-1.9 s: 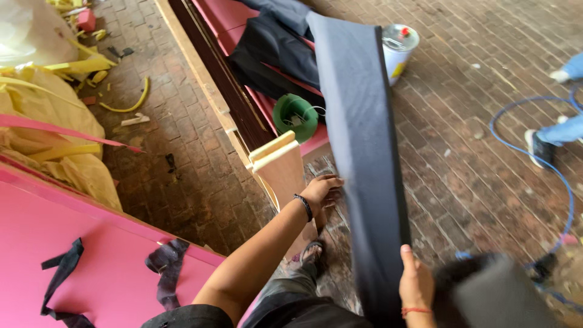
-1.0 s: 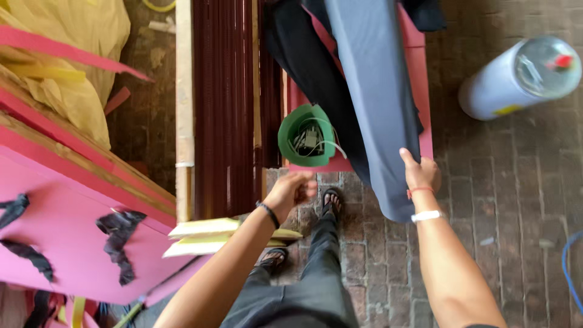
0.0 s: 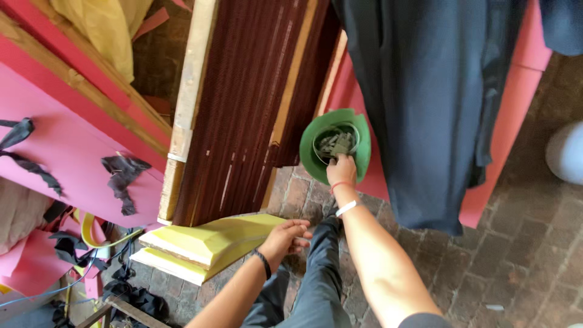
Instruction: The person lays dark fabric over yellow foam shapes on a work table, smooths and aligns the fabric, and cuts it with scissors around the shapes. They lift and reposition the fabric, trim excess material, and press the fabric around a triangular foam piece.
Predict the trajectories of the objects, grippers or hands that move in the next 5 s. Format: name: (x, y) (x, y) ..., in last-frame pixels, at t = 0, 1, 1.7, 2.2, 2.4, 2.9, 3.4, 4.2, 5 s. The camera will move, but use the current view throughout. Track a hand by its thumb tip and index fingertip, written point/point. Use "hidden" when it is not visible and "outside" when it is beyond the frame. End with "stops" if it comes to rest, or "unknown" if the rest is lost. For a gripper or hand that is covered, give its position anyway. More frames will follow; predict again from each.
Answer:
left hand: (302, 228)/(307, 224) (244, 236)/(261, 227) (91, 261)/(104, 253) (53, 316)/(59, 302) outside outside outside outside outside
right hand: (331, 154)/(336, 150) (281, 210)/(282, 193) (185, 256)/(188, 247) (74, 301)/(74, 292) outside outside outside outside outside

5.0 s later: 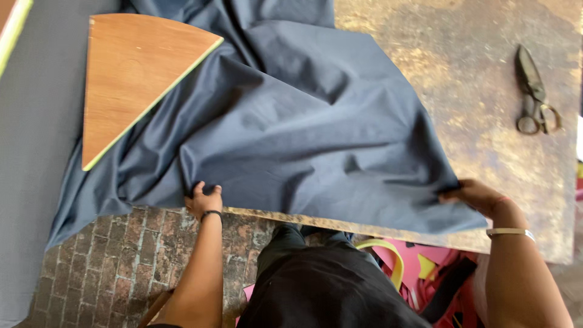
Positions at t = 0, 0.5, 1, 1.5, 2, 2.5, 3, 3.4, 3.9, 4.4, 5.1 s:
dark fabric sheet: (287, 123) (286, 126) (257, 98) (257, 54) (275, 34) (272, 39) (273, 76) (273, 96) (290, 105) (295, 76) (295, 76)
left hand: (216, 186)/(201, 180) (212, 175)/(203, 169) (199, 110)/(185, 98) (209, 18)/outside outside (234, 1)/outside (233, 124)/(218, 108) (209, 166)/(189, 162) (292, 187)/(278, 161) (255, 182)/(233, 164) (18, 35)/(34, 39)
right hand: (438, 195)/(435, 190) (463, 201)/(471, 191) (385, 93)/(392, 82) outside outside (323, 15)/outside (372, 126)/(389, 108) (417, 168)/(451, 150) (447, 199)/(456, 201) (456, 187)/(475, 171) (278, 130)/(284, 121)

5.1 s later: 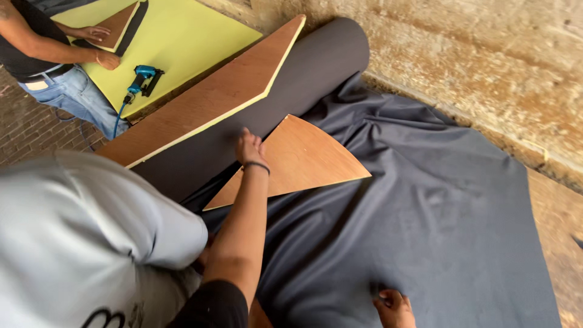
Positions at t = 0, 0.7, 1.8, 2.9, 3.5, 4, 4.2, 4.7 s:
long yellow foam and plywood panel: (210, 100) (196, 97) outside outside outside outside outside outside
left hand: (244, 125)/(248, 127) (270, 115)/(264, 112) outside outside outside outside outside outside
right hand: (372, 296)/(381, 289) (371, 287)/(379, 285) outside outside outside outside outside outside

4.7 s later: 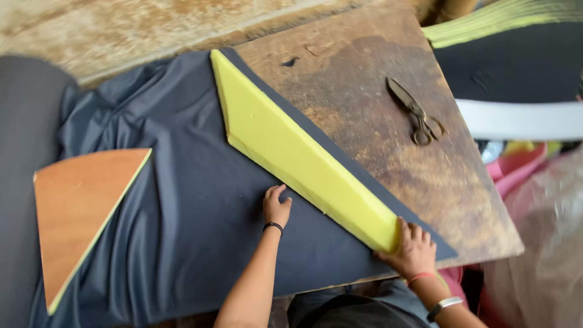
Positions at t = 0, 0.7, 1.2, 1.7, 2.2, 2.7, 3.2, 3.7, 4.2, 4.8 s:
dark fabric sheet: (205, 191) (205, 191) (205, 191) (247, 226) (251, 227) (267, 235) (258, 246) (259, 248) (246, 245) (209, 242)
long yellow foam and plywood panel: (296, 159) (299, 163) (307, 167) (318, 178) stops
large metal scissors: (416, 112) (416, 112) (416, 112) (417, 105) (451, 158) (477, 209) (448, 217) (426, 233) (419, 251) (385, 280)
left hand: (292, 197)/(286, 183) (356, 259)/(338, 228) (367, 259)/(348, 230) (412, 259)/(408, 253) (436, 245)/(436, 239) (438, 251)/(438, 251) (440, 250)/(440, 251) (443, 252)/(442, 254) (430, 278)/(429, 275) (338, 266)/(337, 258)
right hand: (376, 255)/(401, 215) (384, 238)/(381, 201) (391, 235)/(380, 204) (410, 131)/(411, 116) (449, 176)/(457, 185) (508, 216)/(500, 207) (481, 221)/(474, 210) (460, 237)/(455, 222) (442, 261)/(447, 251) (396, 302)/(404, 305)

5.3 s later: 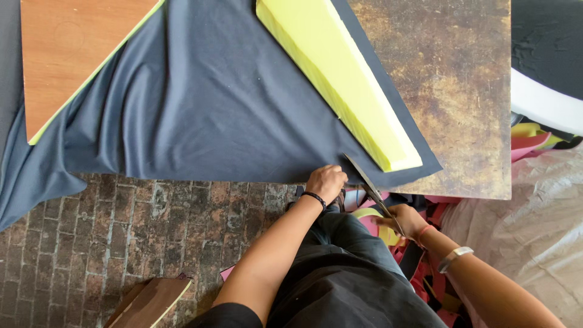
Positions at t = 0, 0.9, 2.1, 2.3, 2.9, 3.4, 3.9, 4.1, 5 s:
dark fabric sheet: (219, 100) (205, 106) (209, 78) (211, 75) (209, 28) stops
large metal scissors: (373, 193) (334, 141) (294, 99) (288, 92) (263, 61) (244, 34) (233, 21) (233, 6) outside
left hand: (341, 181)/(343, 182) (325, 184)/(326, 177) (174, 106)/(173, 109) (174, 92)/(161, 79) (235, 98)/(213, 50) (224, 84)/(208, 32) (218, 55)/outside (219, 53)/outside (222, 40)/outside
right hand: (374, 220)/(383, 224) (337, 171)/(350, 180) (298, 130)/(310, 140) (290, 122)/(304, 134) (265, 97)/(278, 111) (250, 74)/(263, 91) (240, 59)/(251, 75) (240, 46)/(251, 63) outside/(248, 14)

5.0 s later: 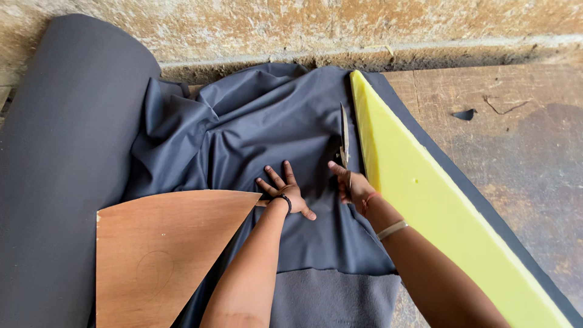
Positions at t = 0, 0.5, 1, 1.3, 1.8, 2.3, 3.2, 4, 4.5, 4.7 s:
dark fabric sheet: (278, 178) (278, 178) (278, 178) (278, 178) (278, 178) (278, 178) (260, 208) (262, 237) (276, 215) (276, 215)
long yellow foam and plywood panel: (442, 219) (442, 219) (442, 219) (442, 219) (442, 219) (442, 219) (442, 219) (472, 264) (465, 270) (465, 270)
large metal scissors: (345, 153) (343, 132) (343, 105) (346, 115) (564, 287) outside outside outside outside outside
left hand: (316, 218)/(283, 161) (315, 217)/(282, 160) (315, 217)/(281, 160) (314, 218)/(281, 160) (301, 219)/(283, 192) outside/(353, 323) outside outside (333, 300)/(331, 283) (343, 260)/(327, 235)
right hand: (329, 170)/(342, 187) (327, 143)/(340, 158) (325, 115)/(338, 133) (330, 129)/(340, 153) (516, 291)/(519, 310) outside outside outside outside (580, 310)/outside

